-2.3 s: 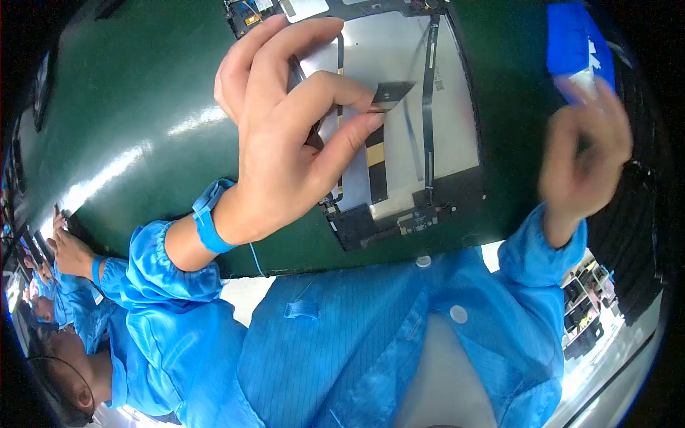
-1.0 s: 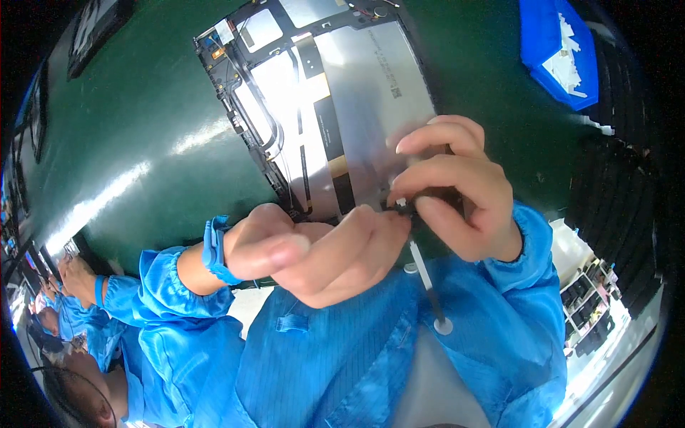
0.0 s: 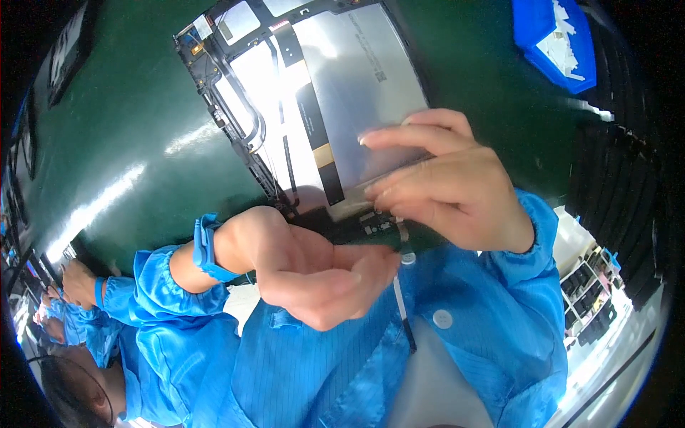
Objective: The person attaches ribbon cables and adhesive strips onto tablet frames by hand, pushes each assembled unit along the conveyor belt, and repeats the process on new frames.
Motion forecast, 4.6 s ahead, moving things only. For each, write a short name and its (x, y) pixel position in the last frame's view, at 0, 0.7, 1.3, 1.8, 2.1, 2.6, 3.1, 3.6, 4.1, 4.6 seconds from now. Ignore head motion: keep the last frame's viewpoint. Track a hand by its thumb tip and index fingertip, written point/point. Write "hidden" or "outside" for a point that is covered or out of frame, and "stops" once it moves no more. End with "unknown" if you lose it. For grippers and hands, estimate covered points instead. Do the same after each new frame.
black tablet frame with silver panel: (319, 107) (319, 107) (319, 107) (319, 107) (319, 107) (319, 107) (319, 107) (319, 107) (349, 71) (345, 58)
narrow black ribbon cable: (397, 278) (372, 121) (340, 129) (315, 137) (330, 130) (339, 130) (365, 109) (395, 89) (333, 73) (365, 60)
left hand: (374, 257)/(389, 257) (347, 123)/(349, 114) (308, 140)/(302, 131) (273, 144)/(272, 138) (292, 132)/(290, 126) (304, 132)/(301, 130) (383, 99)/(382, 87) (384, 79)/(394, 47) (254, 103)/(220, 78) (298, 140)/(249, 72)
right hand: (394, 217)/(388, 204) (512, 111)/(514, 89) (375, 210)/(364, 196) (353, 213)/(344, 202) (366, 211)/(356, 197) (373, 205)/(363, 197) (412, 175)/(410, 128) (446, 113)/(456, 64) (427, 96)/(432, 38) (404, 97)/(422, 31)

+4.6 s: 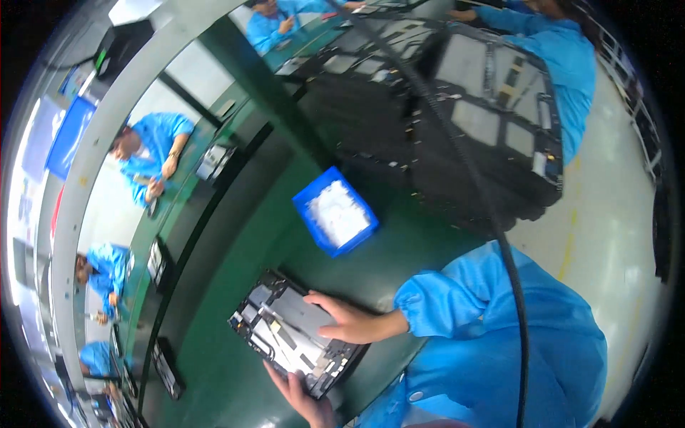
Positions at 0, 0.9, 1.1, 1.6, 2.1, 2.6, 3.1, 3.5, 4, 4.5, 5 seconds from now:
black tablet frame with silver panel: (294, 334) (254, 313) (228, 296) (217, 253) (206, 276) stops
narrow black ribbon cable: (296, 332) (248, 314) (224, 298) (213, 253) (210, 260) (207, 268) (204, 278) hidden hidden hidden hidden
left hand: (291, 375)/(268, 359) (263, 364)/(250, 358) (228, 339)/(234, 328) (207, 285)/(213, 276) (246, 292)/(249, 285) (254, 291)/(258, 284) (272, 269)/(278, 261) (268, 273)/(274, 264) (240, 275)/(223, 268) (261, 277)/(268, 268) (260, 278)/(266, 269)
right hand: (320, 332)/(304, 299) (303, 324)/(294, 306) (307, 318)/(299, 310) (314, 333)/(307, 337) (332, 362)/(329, 367) (335, 366)/(329, 368) (353, 337)/(345, 342) (353, 346)/(343, 350) (342, 354)/(340, 355) stops

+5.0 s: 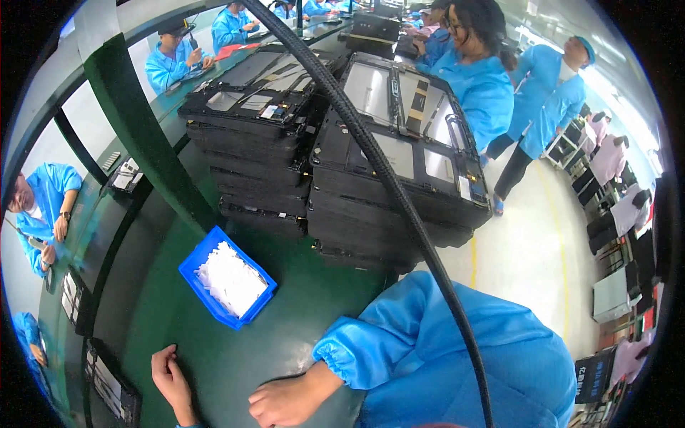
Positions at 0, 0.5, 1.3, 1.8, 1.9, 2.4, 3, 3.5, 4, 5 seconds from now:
left hand: (170, 362)/(172, 351) (163, 366)/(167, 356) (163, 360)/(167, 350) (165, 358)/(169, 347) (166, 358)/(169, 347) (183, 324)/(185, 312) (183, 327)/(185, 316) (183, 323)/(185, 311) (182, 327)/(185, 316) (168, 335)/(173, 326)
right hand: (279, 427)/outside outside outside outside outside (302, 385)/(294, 394) (296, 383)/(291, 392) (297, 383)/(291, 390) (298, 391)/(290, 397) (285, 407)/(282, 409)

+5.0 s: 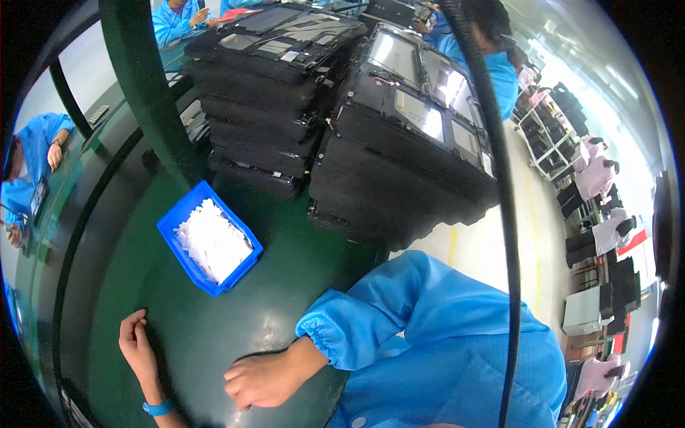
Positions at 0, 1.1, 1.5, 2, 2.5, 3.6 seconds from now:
black tablet frame with silver panel: (193, 123) (180, 165) (157, 160) (99, 250) (168, 394) (206, 377)
narrow black ribbon cable: hidden hidden hidden hidden (228, 332) (289, 416)
white adhesive backing strip: hidden hidden hidden hidden (223, 340) (268, 413)
left hand: (137, 323)/(142, 313) (144, 176)/(142, 190) (137, 165)/(141, 168) (76, 257)/(78, 253) (118, 389)/(109, 366) (198, 407)/(174, 393)
right hand: (257, 407)/(254, 408) (255, 408)/(247, 402) (259, 405)/(251, 401) (258, 387)/(254, 394) (280, 402)/(271, 410) (223, 367)/(191, 351)

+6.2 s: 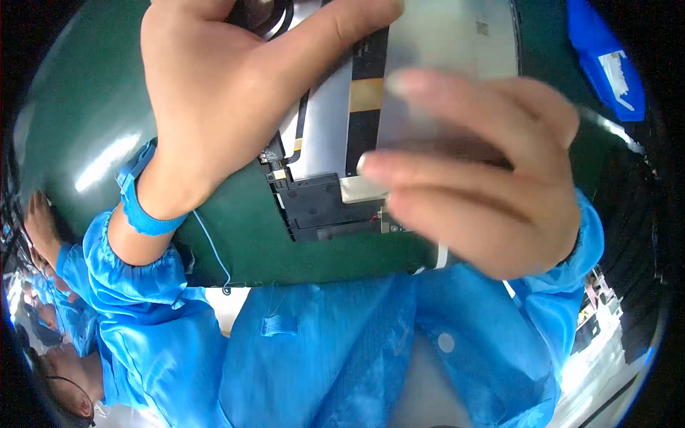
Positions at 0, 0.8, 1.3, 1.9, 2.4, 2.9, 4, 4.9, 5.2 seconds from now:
narrow black ribbon cable: (441, 259) (441, 259) (336, 238) (350, 222) (342, 245) (273, 118) (341, 81) (318, 71) (323, 75)
white adhesive backing strip: (442, 257) (442, 257) (330, 215) (344, 183) (358, 179) hidden hidden hidden hidden
left hand: (345, 15)/outside (205, 88)/(159, 29) (267, 237)/(288, 234) (301, 249)/(317, 227) (307, 274)/(308, 262) (250, 116)/(244, 102) (329, 80)/(289, 80) (296, 77)/(263, 75) (295, 81)/(271, 76)
right hand: (416, 189)/(395, 171) (370, 199)/(347, 200) (328, 187)/(288, 184) (375, 174)/(319, 168) (371, 169)/(346, 157) unknown

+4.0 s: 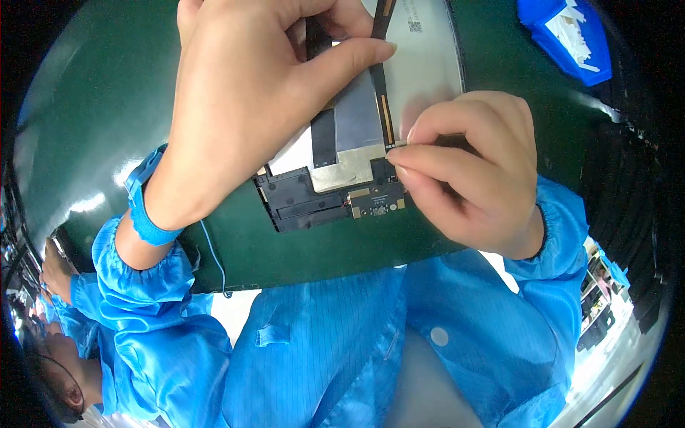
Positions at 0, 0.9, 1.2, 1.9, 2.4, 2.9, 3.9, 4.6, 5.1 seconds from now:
black tablet frame with silver panel: (351, 80) (351, 80) (351, 80) (351, 80) (351, 80) (351, 80) (351, 80) (301, 50) (285, 5)
narrow black ribbon cable: (378, 59) (353, 52) (356, 57) (363, 54) (360, 62) (356, 65) (335, 41) (323, 56) (303, 6)
left hand: (376, 51)/(350, 43) (344, 52)/(320, 43) (344, 54)/(328, 44) (352, 49)/(324, 40) (342, 62)/(324, 51) (343, 64)/(320, 50) (301, 13)/outside (246, 108)/(191, 58) (195, 23)/(189, 1)
right hand: (421, 166)/(410, 154) (401, 164)/(389, 146) (404, 157)/(389, 144) (413, 167)/(395, 152) (405, 175)/(390, 162) (392, 182)/(384, 168) (398, 132)/(370, 83) (382, 87)/(411, 6) (446, 44)/outside

